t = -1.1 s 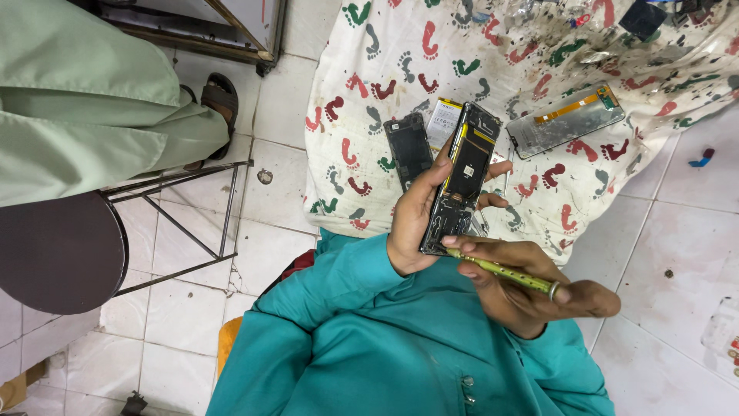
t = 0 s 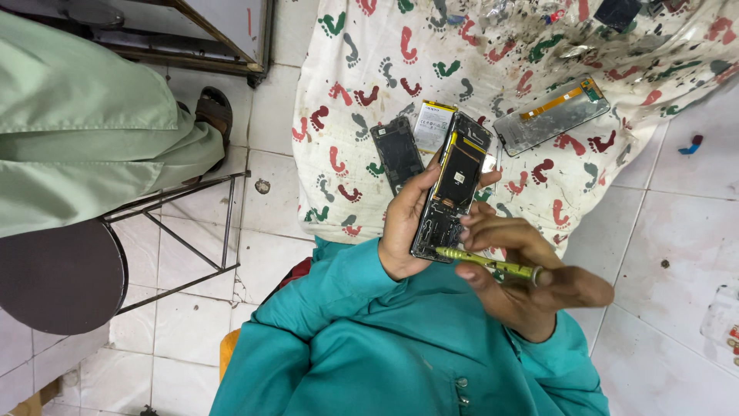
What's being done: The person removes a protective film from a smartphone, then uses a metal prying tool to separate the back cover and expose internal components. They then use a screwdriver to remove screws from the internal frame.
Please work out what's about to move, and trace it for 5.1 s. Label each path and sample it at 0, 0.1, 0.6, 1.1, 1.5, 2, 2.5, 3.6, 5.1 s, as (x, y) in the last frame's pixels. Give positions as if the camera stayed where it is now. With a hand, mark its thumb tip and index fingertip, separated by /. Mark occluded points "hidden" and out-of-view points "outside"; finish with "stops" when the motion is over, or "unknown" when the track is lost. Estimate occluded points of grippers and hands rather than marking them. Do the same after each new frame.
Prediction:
opened black smartphone: (450, 187) (451, 187) (450, 190) (448, 185) (453, 186) (453, 187) (439, 180) (462, 195) (445, 171)
yellow-green screwdriver: (487, 263) (483, 271) (480, 254) (475, 244) (474, 241) (514, 235) (456, 228) (538, 199) (523, 252)
left hand: (431, 162)/(475, 151) (431, 165)/(473, 149) (426, 162)/(482, 164) (423, 159)/(478, 151) (429, 161)/(485, 152) (432, 165)/(488, 156) (431, 170)/(439, 120) (436, 168)/(490, 180) (415, 152)/(474, 142)
right hand: (466, 270)/(484, 248) (463, 269)/(484, 253) (457, 257)/(507, 248) (458, 270)/(527, 259) (459, 245)/(516, 237) (493, 240)/(567, 232) (431, 252)/(435, 237) (495, 212)/(515, 205) (484, 249)/(528, 241)

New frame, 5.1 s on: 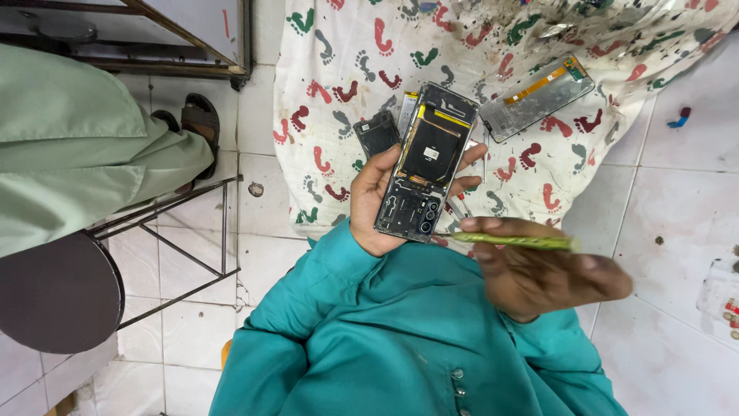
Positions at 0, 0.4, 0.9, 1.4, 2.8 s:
opened black smartphone: (427, 163) (438, 173) (436, 173) (435, 175) (438, 187)
yellow-green screwdriver: (508, 240) (463, 232) (457, 238) (456, 237) (441, 257)
left hand: (395, 146)/(454, 131) (407, 155)/(470, 145) (406, 155)/(466, 144) (406, 157)/(462, 144) (414, 163)/(467, 164)
right hand: (471, 240)/(511, 230) (439, 230)/(513, 229) (430, 236)/(498, 248) (429, 234)/(489, 235) (415, 253)/(430, 245)

